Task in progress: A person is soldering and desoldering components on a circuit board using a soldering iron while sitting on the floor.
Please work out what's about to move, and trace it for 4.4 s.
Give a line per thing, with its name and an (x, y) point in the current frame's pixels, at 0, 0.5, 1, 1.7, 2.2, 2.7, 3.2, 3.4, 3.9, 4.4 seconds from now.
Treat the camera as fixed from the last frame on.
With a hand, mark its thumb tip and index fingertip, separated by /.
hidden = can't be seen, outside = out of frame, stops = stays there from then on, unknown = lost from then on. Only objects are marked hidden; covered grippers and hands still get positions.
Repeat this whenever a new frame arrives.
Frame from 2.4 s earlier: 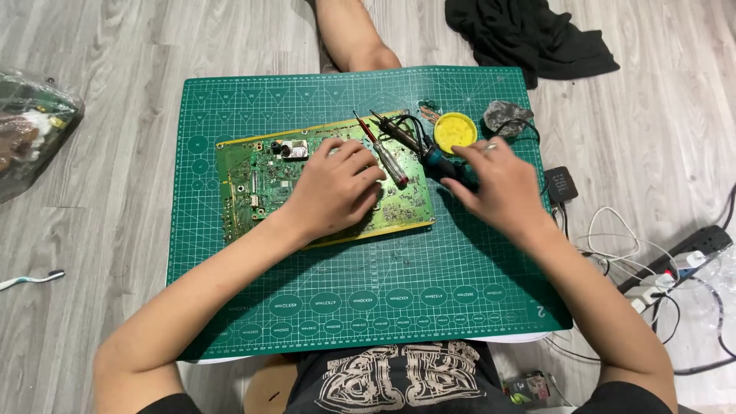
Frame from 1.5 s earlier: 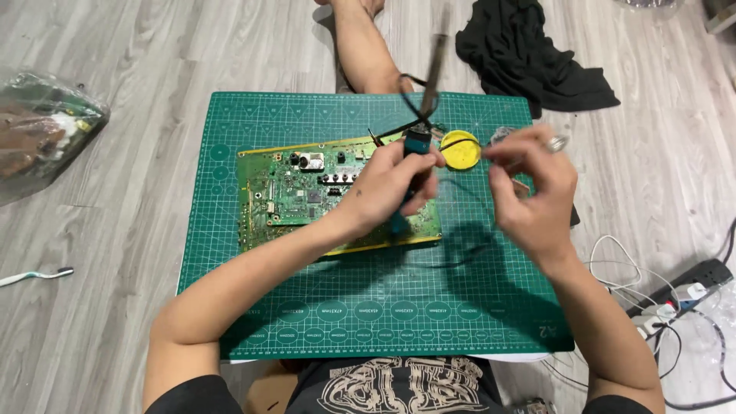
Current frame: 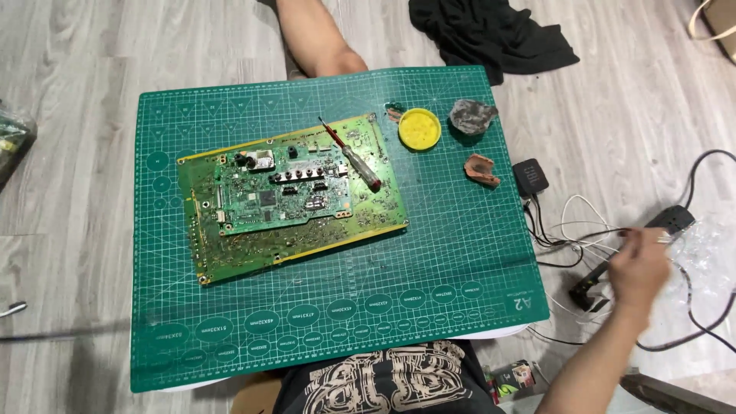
teal soldering iron: hidden hidden outside (339, 187) (380, 202) (387, 204) (518, 187) (594, 178) (545, 179) (552, 178)
gray stone: (471, 116) (471, 116) (471, 116) (471, 116) (471, 116) (471, 116) (471, 116) (471, 116) (479, 113) (453, 100)
right hand: (635, 239)/(630, 234) (501, 233)/(498, 224) (492, 236)/(490, 231) (485, 242)/(485, 238) (525, 230)/(526, 228) (536, 234)/(538, 234) (510, 227)/(519, 190) (571, 207)/(589, 190) (537, 209)/(556, 189) (543, 211)/(560, 190)

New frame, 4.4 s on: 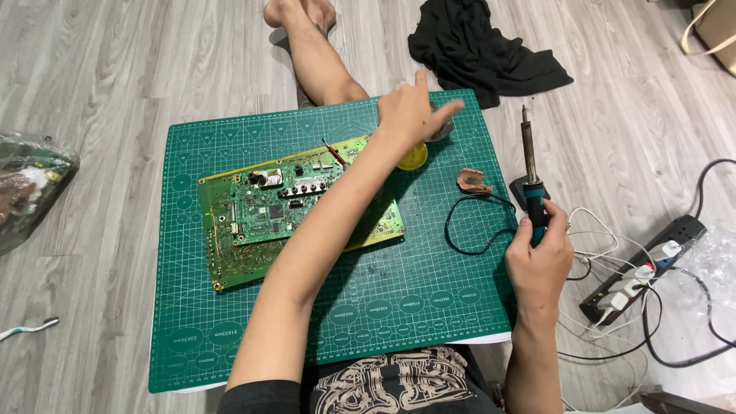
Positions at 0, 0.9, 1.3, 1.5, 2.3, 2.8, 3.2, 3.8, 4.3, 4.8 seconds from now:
teal soldering iron: (534, 192) (530, 194) (527, 195) (528, 196) (534, 194) (518, 195) (484, 167) (450, 171) (441, 173) (440, 172)
reddish-brown clay shard: (473, 182) (473, 182) (473, 182) (473, 182) (467, 178) (397, 118) (399, 124) (380, 127) stops
left hand: (460, 101)/(415, 70) (450, 136)/(457, 72) (426, 150)/(442, 80) (431, 145)/(444, 78) (467, 189)/(491, 146) (402, 130)/(415, 77) (383, 133)/(419, 83) (229, 179)/(226, 160) (192, 173)/(206, 154) (443, 217)/(464, 210)
right hand: (529, 225)/(543, 203) (526, 227)/(541, 205) (524, 229)/(538, 207) (525, 229)/(539, 207) (529, 224)/(543, 204) (520, 222)/(533, 205) (482, 193)/(499, 178) (447, 191)/(470, 174) (481, 186)/(466, 167) (469, 179)/(466, 169)

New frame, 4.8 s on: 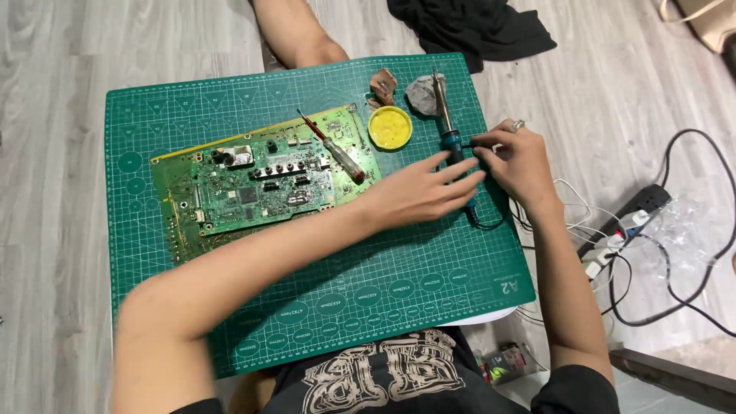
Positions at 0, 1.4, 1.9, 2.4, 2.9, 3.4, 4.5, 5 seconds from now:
teal soldering iron: (451, 143) (451, 142) (451, 142) (451, 142) (457, 141) (465, 148) (470, 142) (469, 141)
left hand: (454, 191)/(476, 184) (348, 182)/(373, 157) (269, 186)/(259, 143) (259, 186)/(260, 149) (257, 189)/(262, 155) (257, 188)/(262, 154) (264, 188)/(265, 156) (266, 190)/(267, 155)
right hand: (478, 151)/(475, 140) (524, 171)/(533, 150) (357, 207)/(347, 176) (365, 215)/(362, 183) (425, 166)/(450, 143) (357, 230)/(346, 194) (477, 169)/(498, 116) (477, 169)/(497, 116)

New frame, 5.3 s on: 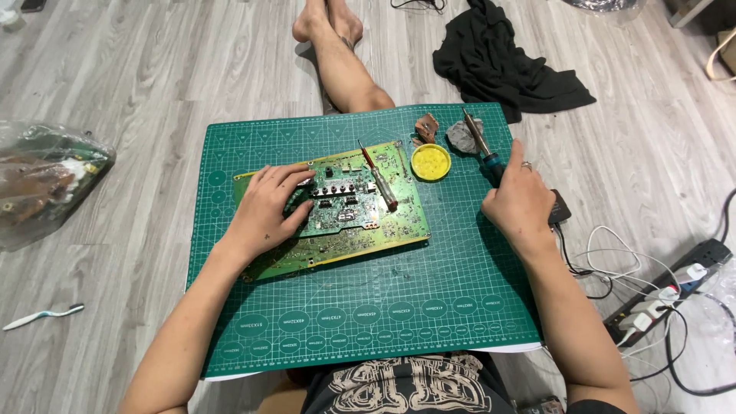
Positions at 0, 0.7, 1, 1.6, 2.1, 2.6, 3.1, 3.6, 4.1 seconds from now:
teal soldering iron: (492, 166) (494, 165) (494, 166) (494, 167) (482, 144) (485, 148) (471, 154) stops
small green circuit board: (323, 201) (323, 201) (324, 201) (330, 212) (348, 224) (330, 208) (268, 152) (277, 161) (264, 156)
large yellow-edged circuit board: (330, 209) (330, 209) (330, 209) (341, 220) (360, 232) stops
left hand: (310, 202)/(313, 173) (312, 200)/(317, 171) (302, 187)/(307, 163) (308, 198)/(318, 165) (326, 208)/(325, 189) (302, 193)/(296, 180) (231, 157)/(219, 152) (240, 162)/(231, 154) (215, 160)/(208, 148)
right hand: (501, 193)/(519, 146) (501, 192)/(523, 144) (496, 191)/(521, 144) (500, 188)/(523, 144) (492, 163)/(498, 150) (502, 156)/(497, 141) (487, 162)/(487, 150) (483, 164)/(485, 150) (487, 165)/(486, 142)

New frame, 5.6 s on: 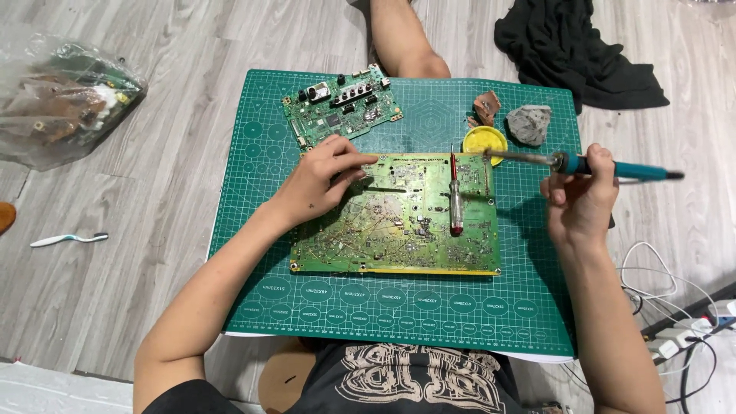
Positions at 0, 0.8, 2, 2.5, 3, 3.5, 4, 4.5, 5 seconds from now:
teal soldering iron: (568, 163) (570, 152) (575, 156) (571, 157) (568, 157) (564, 157) (571, 157) (591, 150) (585, 153)
large yellow-edged circuit board: (394, 214) (394, 214) (394, 214) (394, 214) (394, 214) (394, 214) (398, 216) (432, 202) (410, 266)
red tester screwdriver: (454, 191) (454, 191) (370, 125) (351, 125) (337, 116) (367, 146) (370, 148) (374, 151) (378, 155)
metal tweezers: (370, 187) hidden (341, 103) (304, 105) (294, 101) (325, 121) (390, 147) (396, 224) (403, 320)
left hand: (360, 172)/(378, 160) (378, 177)/(397, 183) (346, 122)/(348, 120) (304, 123)/(308, 114) (295, 117)/(293, 106) (326, 143)/(331, 127) (396, 157)/(396, 156) (446, 176)/(439, 175) (386, 312)/(395, 317)
right hand: (597, 148)/(589, 161) (600, 153)/(593, 167) (602, 156)/(598, 171) (595, 156)/(593, 168) (592, 155)/(590, 167) (588, 156)/(586, 169) (598, 156)/(594, 170) (620, 154)/(611, 167) (613, 156)/(604, 168)

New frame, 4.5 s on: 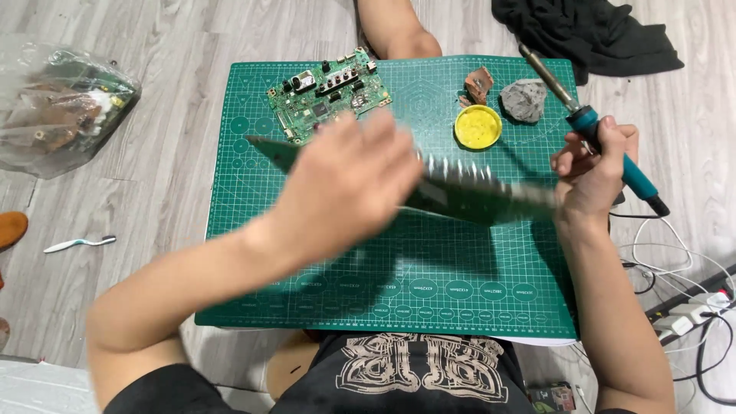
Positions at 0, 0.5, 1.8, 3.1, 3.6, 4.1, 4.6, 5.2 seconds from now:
teal soldering iron: (583, 120) (577, 123) (575, 122) (576, 119) (575, 119) (578, 119) (565, 124) (559, 125)
large yellow-edged circuit board: (408, 186) (399, 253) (402, 245) (381, 210) stops
metal tweezers: (382, 208) (390, 307) (398, 291) (388, 129) (381, 136) (368, 139) (373, 210) (386, 217)
left hand: (412, 159)/(403, 158) (367, 302)/(378, 307) (388, 297)/(402, 312) (379, 143)/(384, 127) (372, 149)/(381, 134) (364, 152)/(368, 140) (367, 213)/(374, 207) (370, 210)/(381, 204)
right hand: (614, 121)/(605, 137) (607, 124)/(599, 138) (604, 123)/(597, 137) (606, 119)/(600, 132) (607, 118)/(598, 132) (606, 118)/(599, 133) (598, 120)/(582, 131) (594, 119)/(576, 131)

